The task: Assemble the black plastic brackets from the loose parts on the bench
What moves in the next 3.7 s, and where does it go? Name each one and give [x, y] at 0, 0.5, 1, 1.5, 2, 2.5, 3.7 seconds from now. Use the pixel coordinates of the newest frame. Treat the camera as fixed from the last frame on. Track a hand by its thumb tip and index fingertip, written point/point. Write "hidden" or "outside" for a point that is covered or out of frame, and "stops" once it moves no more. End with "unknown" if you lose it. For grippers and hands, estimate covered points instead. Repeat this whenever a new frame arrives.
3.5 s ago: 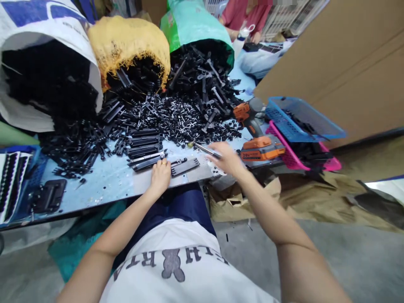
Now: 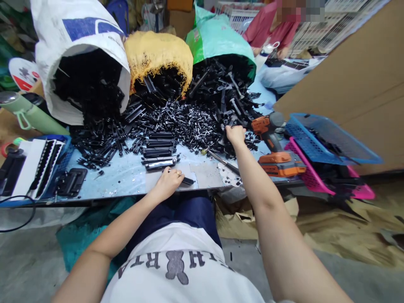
flat black plastic bracket body: [182, 178] [167, 178] [165, 179] [181, 174] [181, 174] [177, 174] [184, 175]
long black plastic bracket arm: [229, 126] [189, 183] [186, 181] [198, 179] [199, 179] [199, 179] [194, 179]
left hand: [176, 179]/[182, 177] [187, 189]/[181, 173] [182, 189]/[178, 177] [193, 148]/[193, 149] [173, 157]/[173, 155] [153, 174]/[155, 176] [185, 186]/[184, 170]
right hand: [229, 123]/[233, 128] [191, 188]/[195, 183] [189, 184]/[192, 179] [201, 171]/[202, 168] [201, 159]/[199, 156] [194, 171]/[190, 172] [194, 182]/[192, 171]

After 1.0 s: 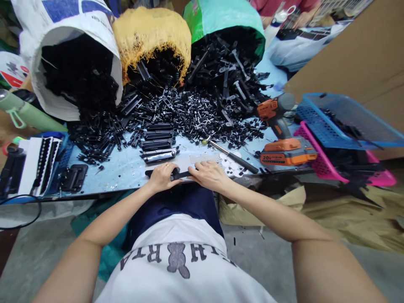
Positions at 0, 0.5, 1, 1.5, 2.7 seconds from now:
flat black plastic bracket body: [163, 173] [179, 167] [179, 167] [175, 167] [183, 168]
long black plastic bracket arm: [184, 174] [198, 172] [198, 171] [198, 171] [195, 171]
left hand: [182, 181]/[177, 170] [192, 139]/[193, 140] [171, 149]/[171, 148] [151, 168]/[154, 170] [185, 179]/[184, 163]
right hand: [189, 176]/[192, 171] [201, 162]/[203, 159] [201, 150]/[199, 147] [194, 163]/[190, 165] [194, 174]/[192, 163]

